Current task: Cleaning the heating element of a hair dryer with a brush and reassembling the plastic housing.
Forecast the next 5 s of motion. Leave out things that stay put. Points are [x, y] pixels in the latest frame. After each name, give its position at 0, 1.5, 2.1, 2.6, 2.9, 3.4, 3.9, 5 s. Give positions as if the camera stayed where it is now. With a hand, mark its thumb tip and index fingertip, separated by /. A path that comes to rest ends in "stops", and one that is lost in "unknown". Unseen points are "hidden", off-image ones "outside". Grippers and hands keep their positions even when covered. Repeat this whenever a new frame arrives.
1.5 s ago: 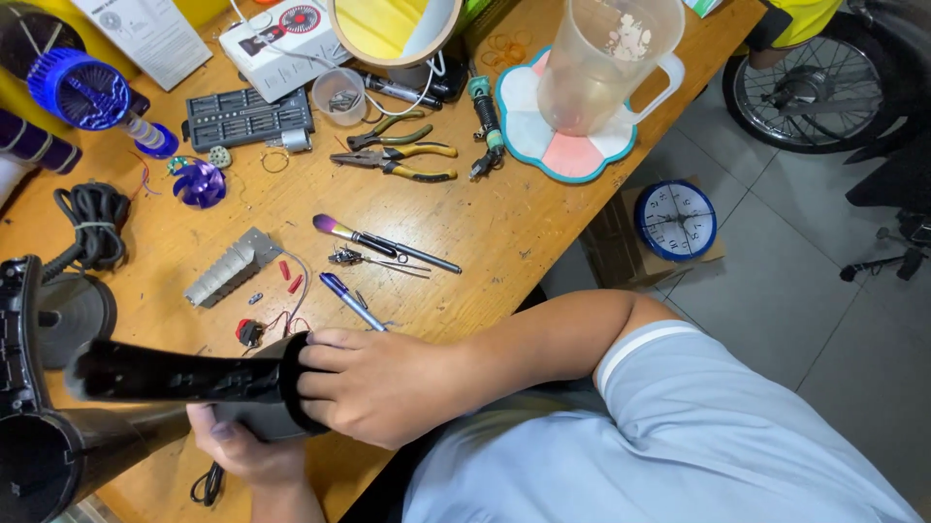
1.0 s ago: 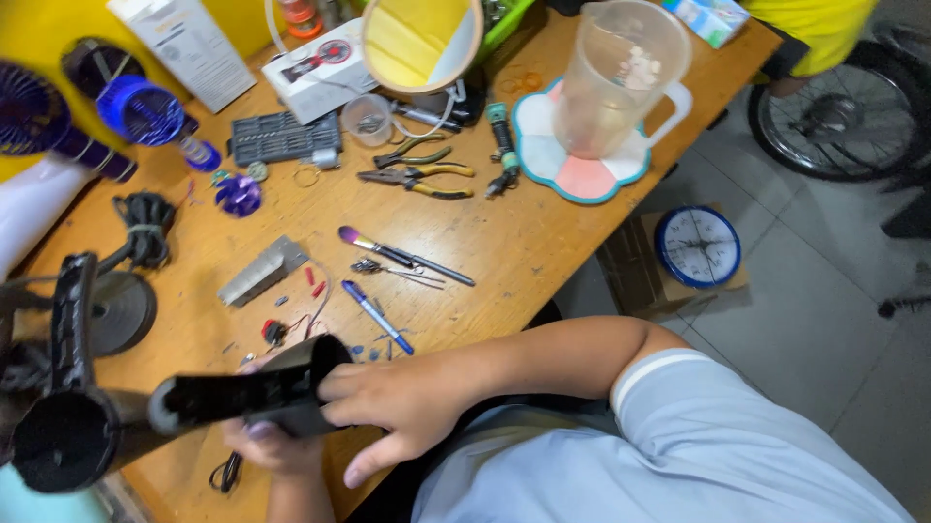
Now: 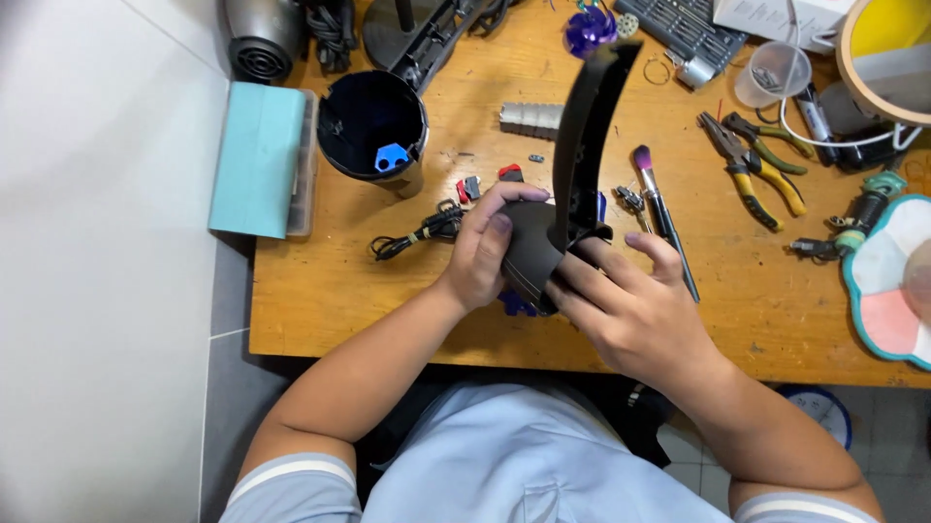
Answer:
black hair dryer rear housing with grille and handle: [553, 232] [553, 223] [559, 244] [581, 248] [553, 243] [561, 238] [561, 231] [579, 230]
navy blue cloth: hidden [576, 269] [597, 270] [628, 269] [633, 255] [630, 248] [629, 240] [704, 223]
left hand: [505, 215]/[545, 190] [509, 176]/[549, 206] [513, 223]/[545, 197] [522, 253]/[539, 202] [502, 245]/[534, 202] [520, 250]/[541, 203] [508, 230]/[535, 189] [537, 234]/[544, 198]
right hand: [564, 294]/[556, 290] [591, 288]/[574, 246] [583, 239]/[577, 222] [631, 236]/[624, 255] [632, 241]/[634, 261] [616, 223]/[623, 235] [636, 217]/[635, 242] [697, 230]/[699, 178]

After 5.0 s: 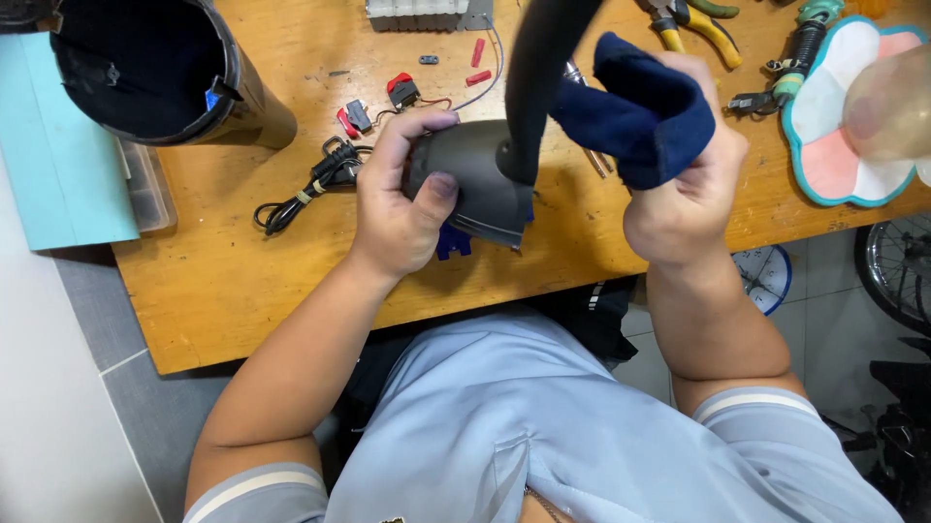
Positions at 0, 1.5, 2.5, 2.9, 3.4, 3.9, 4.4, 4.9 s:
black hair dryer rear housing with grille and handle: [498, 157] [499, 187] [487, 205] [492, 216] [468, 210] [452, 197] [479, 201] [496, 170]
navy blue cloth: [640, 116] [606, 121] [614, 89] [457, 96] [437, 103] [545, 88] [471, 125] [566, 68]
left hand: [445, 175]/[451, 124] [440, 161]/[473, 148] [431, 142]/[487, 157] [436, 143]/[496, 158] [414, 149]/[457, 161] [420, 143]/[462, 161] [439, 167]/[459, 174] [443, 235]/[440, 78]
right hand: [632, 128]/[627, 58] [562, 119]/[595, 110] [644, 81]/outside [527, 151]/outside [535, 144]/[549, 179] [534, 120]/[526, 93] [516, 205]/[442, 70] [565, 51]/[559, 39]

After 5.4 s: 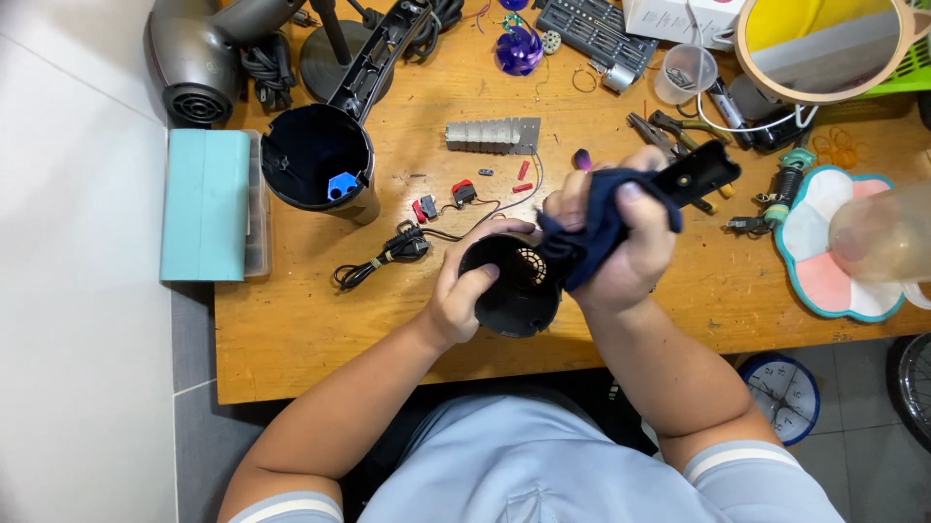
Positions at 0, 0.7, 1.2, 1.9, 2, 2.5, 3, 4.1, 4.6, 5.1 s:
black hair dryer rear housing with grille and handle: [535, 270] [543, 266] [538, 269] [552, 269] [542, 271] [526, 273] [525, 259] [551, 258] [546, 257] [540, 263]
navy blue cloth: [601, 221] [609, 204] [588, 220] [707, 166] [646, 192] [578, 242] [589, 227] [694, 192] [646, 205] [599, 238]
left hand: [499, 280]/[535, 230] [497, 277]/[529, 223] [493, 275]/[521, 225] [500, 288]/[526, 231] [496, 282]/[521, 229] [486, 281]/[518, 228] [512, 291]/[522, 228] [526, 276]/[555, 249] [522, 277]/[550, 247] [535, 286]/[533, 257]
right hand: [624, 192]/[626, 179] [632, 156]/[643, 165] [603, 187]/[612, 189] [770, 109]/[734, 149] [695, 152]/[659, 160] [589, 196]/[601, 209] [589, 188]/[610, 195] [726, 145]/[731, 160] [674, 162]/[676, 180] [609, 204]/[616, 216]

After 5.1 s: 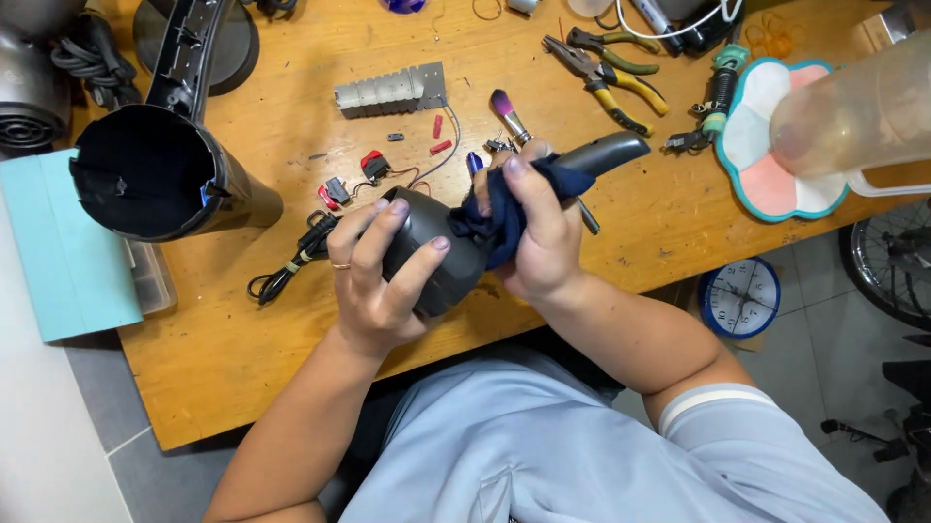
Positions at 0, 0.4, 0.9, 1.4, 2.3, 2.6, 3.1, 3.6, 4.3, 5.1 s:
black hair dryer rear housing with grille and handle: [451, 247] [458, 248] [454, 253] [451, 250] [447, 266] [398, 251] [417, 297] [431, 293] [423, 286] [428, 283]
navy blue cloth: [509, 206] [519, 196] [597, 199] [629, 145] [595, 111] [632, 94] [433, 240] [463, 230] [490, 211] [507, 171]
left hand: [451, 273]/[441, 242] [448, 267]/[441, 235] [446, 264]/[443, 228] [425, 273]/[433, 213] [390, 293]/[413, 227] [346, 266]/[355, 218] [373, 283]/[379, 240] [383, 293]/[395, 239] [368, 294]/[388, 238] [377, 307]/[384, 245]
right hand: [511, 165]/[524, 177] [525, 153]/[542, 163] [550, 208]/[539, 180] [547, 172]/[539, 172] [508, 179]/[485, 160] [658, 90]/[693, 8] [475, 279]/[464, 252] [499, 258]/[464, 242] [486, 255]/[475, 233] [488, 239]/[489, 214]

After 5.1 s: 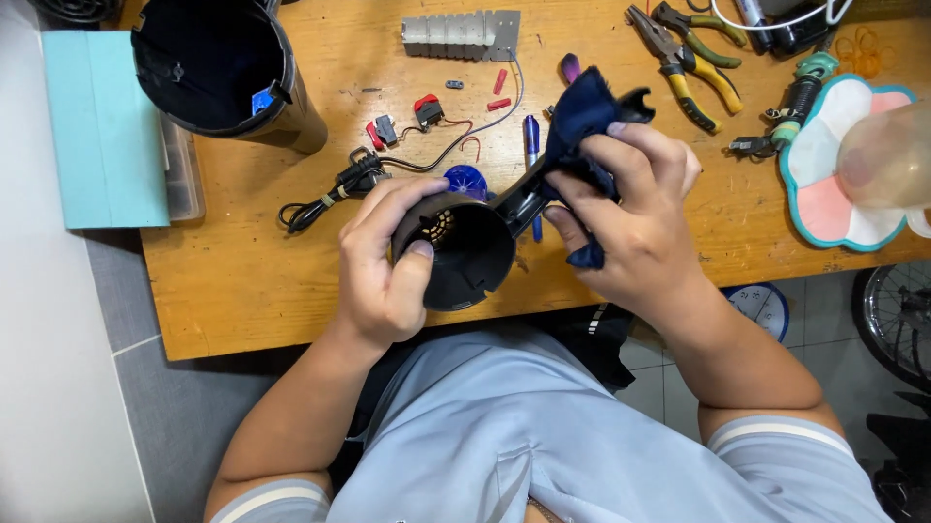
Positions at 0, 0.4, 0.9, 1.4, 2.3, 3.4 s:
black hair dryer rear housing with grille and handle: [483, 235] [484, 241] [471, 230] [495, 218] [391, 280] [343, 256]
navy blue cloth: [585, 134] [589, 166] [579, 153] [607, 180] [555, 233] [532, 239]
left hand: [428, 250]/[444, 187] [433, 265]/[441, 195] [411, 241]/[430, 183] [410, 330]/[381, 129] [531, 256]/[527, 213] [481, 250]/[479, 208]
right hand: [549, 202]/[554, 177] [560, 209]/[556, 182] [561, 184]/[553, 165] [569, 205]/[572, 191] [546, 252]/[540, 232] [558, 252]/[532, 234]

